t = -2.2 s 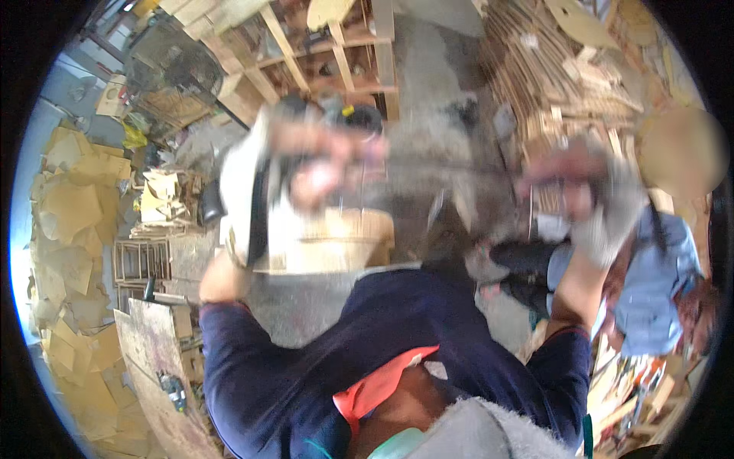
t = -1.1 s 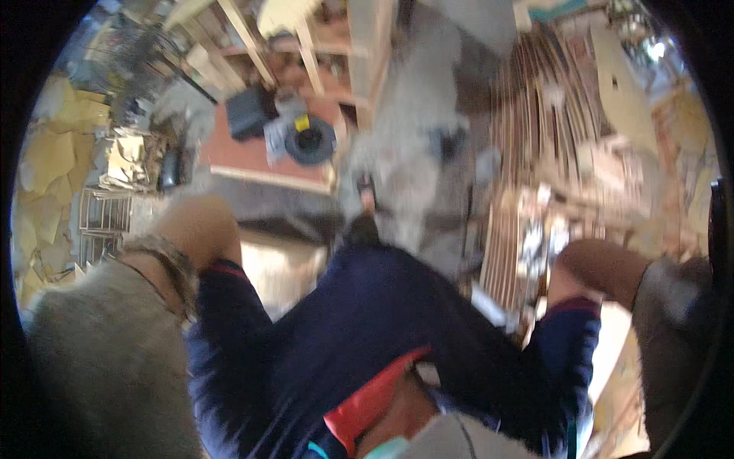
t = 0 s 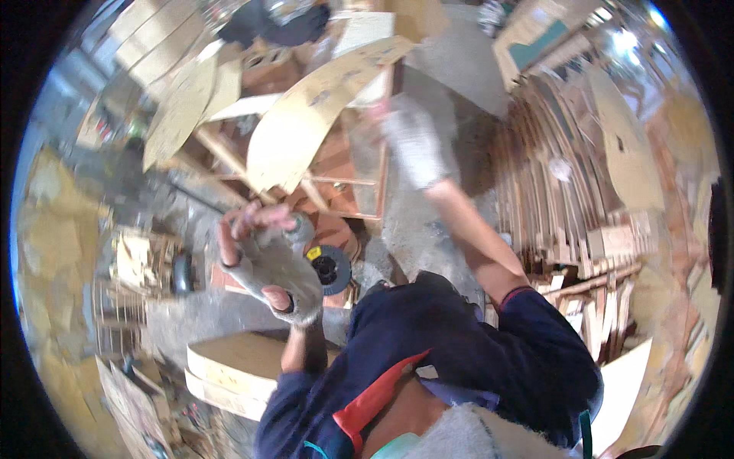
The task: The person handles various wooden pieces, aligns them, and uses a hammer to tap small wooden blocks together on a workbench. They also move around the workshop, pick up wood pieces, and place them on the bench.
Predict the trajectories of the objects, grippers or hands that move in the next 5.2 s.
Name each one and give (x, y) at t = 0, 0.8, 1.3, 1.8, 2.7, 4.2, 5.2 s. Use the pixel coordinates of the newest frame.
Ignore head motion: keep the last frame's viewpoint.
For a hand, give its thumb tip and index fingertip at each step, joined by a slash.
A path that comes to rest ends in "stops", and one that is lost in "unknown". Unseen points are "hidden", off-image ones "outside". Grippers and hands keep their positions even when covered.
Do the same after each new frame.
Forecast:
long curved cardboard template: (312, 103) (508, 89) (624, 125) (624, 150) (613, 108) hidden hidden
rounded cardboard template with round hole: (181, 109) (181, 109) (181, 109) (181, 109) (181, 109) (308, 65) (367, 100)
left hand: (270, 299)/(213, 217) (418, 215)/(404, 192) (538, 167)/(521, 153) (545, 155)/(533, 147) (327, 142)/(321, 137) (335, 147)/(334, 121) (180, 136)/(176, 130)
right hand: (385, 121)/(372, 121) (505, 119)/(505, 105) (636, 125)/(634, 122) (634, 150)/(632, 151) (474, 171)/(469, 165) (417, 66)/(371, 69) (440, 93)/(431, 94)

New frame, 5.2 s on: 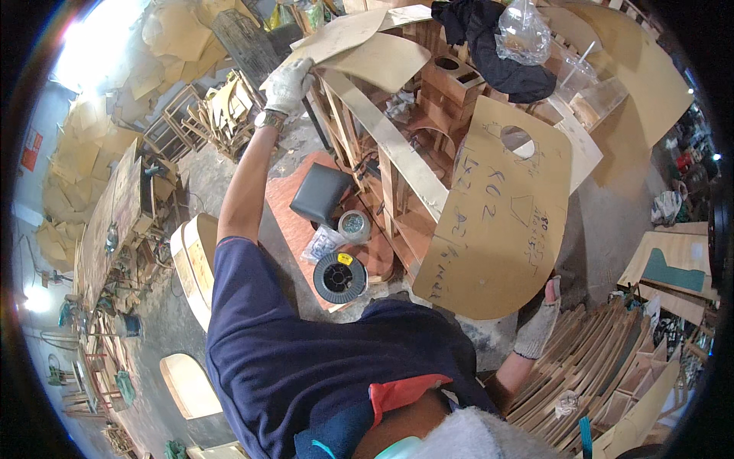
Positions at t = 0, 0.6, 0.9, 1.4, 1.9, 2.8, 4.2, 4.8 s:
rounded cardboard template with round hole: (499, 207) (489, 227) stops
small cardboard template with string: (338, 37) (355, 116) (339, 158) (348, 166) (556, 119) (609, 183) (652, 210) (592, 318)
bundle of rectangular and rounded cardboard templates: (378, 60) (278, 60) (241, 102) (235, 136) (223, 133) (310, 106) (341, 250) (342, 246)
left hand: (309, 76)/(310, 66) (282, 123)/(289, 130) (273, 169)/(288, 178) (245, 177)/(251, 176) (210, 161)/(216, 156) (317, 153)/(316, 132) (367, 303)/(366, 285) (352, 268)/(320, 225)
right hand: (552, 282)/(549, 267) (466, 223)/(478, 155) (359, 133)/(356, 92) (359, 146)/(337, 112) (589, 99)/(591, 57) (637, 190)/(645, 160) (666, 177)/(682, 154) (603, 322)/(629, 272)

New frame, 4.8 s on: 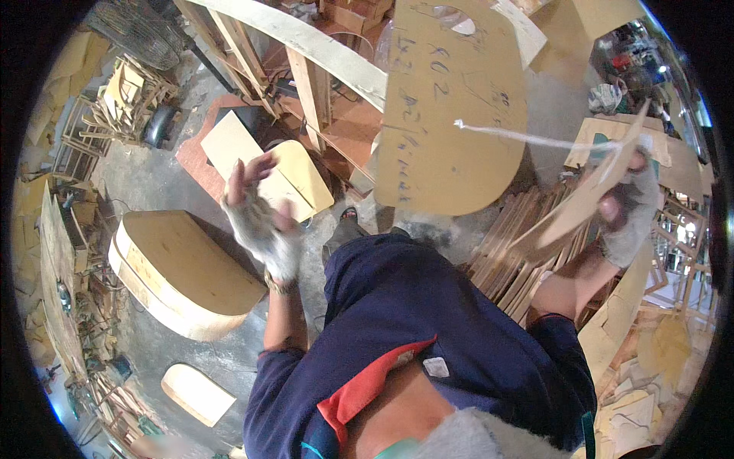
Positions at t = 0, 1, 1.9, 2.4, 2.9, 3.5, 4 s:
rounded cardboard template with round hole: (450, 103) (450, 103) (467, 136) (473, 145) (491, 135) (572, 210) (556, 290)
small cardboard template with string: (585, 197) (507, 273) (432, 238) hidden hidden hidden hidden
left hand: (290, 198)/(237, 162) (488, 255)/(497, 240) (445, 234)/(461, 212) (448, 246)/(462, 217) (473, 246)/(466, 218) (547, 241)/(537, 229) (574, 281)/(562, 272)
right hand: (604, 202)/(613, 149) (504, 254)/(500, 236) (429, 204)/(441, 182) (463, 200)/(448, 186) (493, 214)/(464, 197) (528, 239)/(525, 225) (541, 285)/(561, 294)

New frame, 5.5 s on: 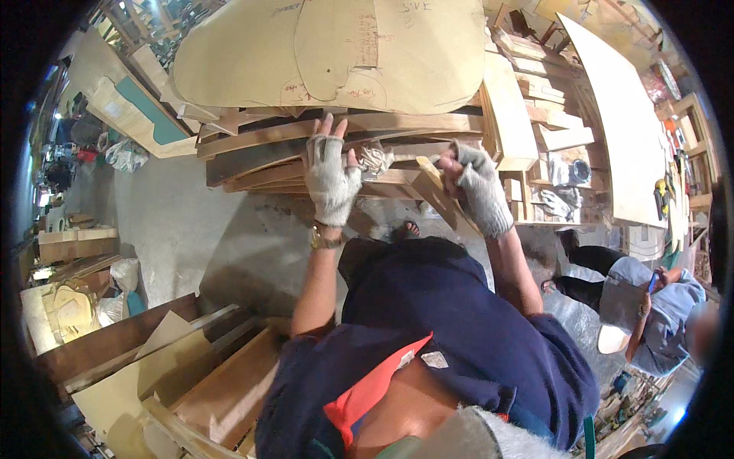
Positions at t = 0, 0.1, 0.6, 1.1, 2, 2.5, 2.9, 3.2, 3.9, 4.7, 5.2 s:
long curved cardboard template: (338, 46) (338, 46) (338, 46) (338, 46) (340, 22) (355, 60) (358, 58) (355, 61) (343, 40) (598, 182) hidden
rounded cardboard template with round hole: (442, 197) (428, 189) (375, 178) (364, 171) (363, 170) (412, 202) (371, 180) (370, 176) (375, 195) (625, 297) hidden
large cardboard template with square cutout: (321, 52) (321, 52) (321, 52) (321, 52) (321, 52) (321, 52) (321, 52) (321, 52) (321, 52) (315, 49) outside
left hand: (353, 149)/(344, 119) (338, 139)/(338, 107) (345, 96)/(342, 61) (347, 93)/(317, 47) (320, 93)/(326, 76) (344, 151)/(346, 138) (346, 126)/(345, 109) (351, 108)/(341, 103) (353, 120)/(345, 108) (375, 102)/(385, 81) outside
right hand: (442, 158)/(445, 170) (437, 174)/(440, 184) (392, 164)/(392, 167) (369, 149)/(373, 151) (362, 143)/(366, 144) (366, 139)/(358, 127) (360, 135)/(359, 127) (365, 122)/(361, 120) (385, 165)/(389, 144) (671, 335)/(678, 330) unknown

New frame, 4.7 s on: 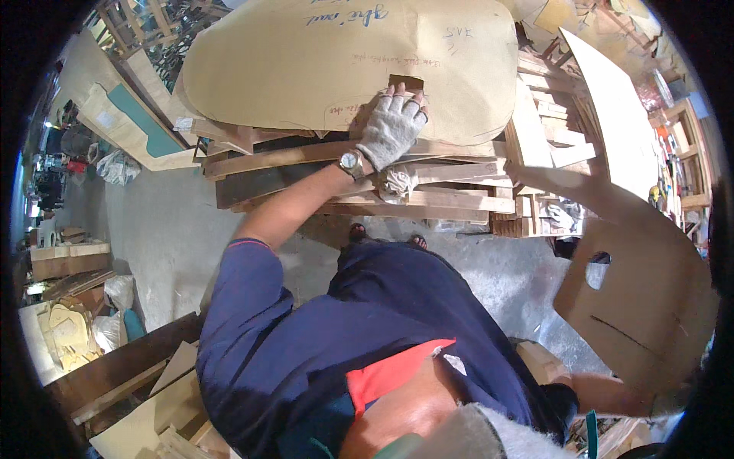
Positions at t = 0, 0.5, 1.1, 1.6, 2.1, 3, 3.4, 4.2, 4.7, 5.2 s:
rounded cardboard template with round hole: (631, 298) hidden hidden hidden (315, 37) hidden hidden hidden hidden hidden
large cardboard template with square cutout: (350, 63) outside outside (298, 46) (243, 21) (280, 96) (284, 84) (275, 102) (271, 102) (277, 99)
left hand: (414, 124)/(425, 104) outside unknown

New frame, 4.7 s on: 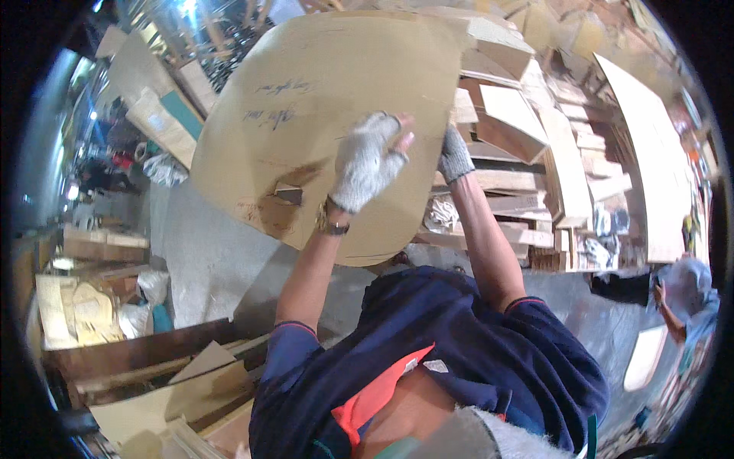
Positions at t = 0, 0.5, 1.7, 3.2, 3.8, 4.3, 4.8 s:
large cardboard template with square cutout: (327, 126) (333, 124) (330, 138) (322, 112) (351, 115) (363, 93) outside
left hand: (410, 141)/(407, 120) (416, 101)/(413, 88) (378, 94)/(382, 101) (453, 209)/(451, 211) (381, 137)/(385, 148) (330, 16)/(338, 18) outside
right hand: (440, 114)/(423, 111) (428, 102)/(416, 98) (459, 95)/(459, 108) outside (450, 26)/(464, 6) (533, 143)/(548, 139) (560, 240)/(564, 229)

